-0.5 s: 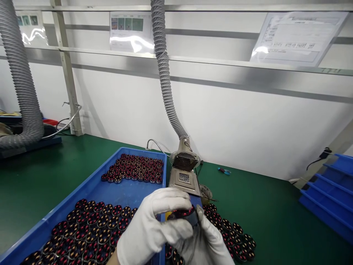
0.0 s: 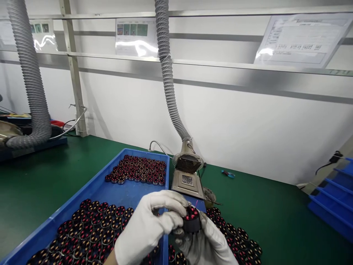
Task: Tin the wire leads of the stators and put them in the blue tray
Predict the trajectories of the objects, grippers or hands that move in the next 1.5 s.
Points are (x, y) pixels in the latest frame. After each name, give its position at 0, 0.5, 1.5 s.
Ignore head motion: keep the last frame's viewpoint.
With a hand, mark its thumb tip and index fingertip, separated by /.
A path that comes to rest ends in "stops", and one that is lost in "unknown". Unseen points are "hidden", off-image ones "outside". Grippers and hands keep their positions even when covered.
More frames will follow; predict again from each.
left hand: (177, 222)/(187, 220) (178, 222)/(190, 219) (181, 210)/(180, 197)
right hand: (200, 220)/(186, 202) (201, 216)/(186, 203) (186, 221)/(192, 217)

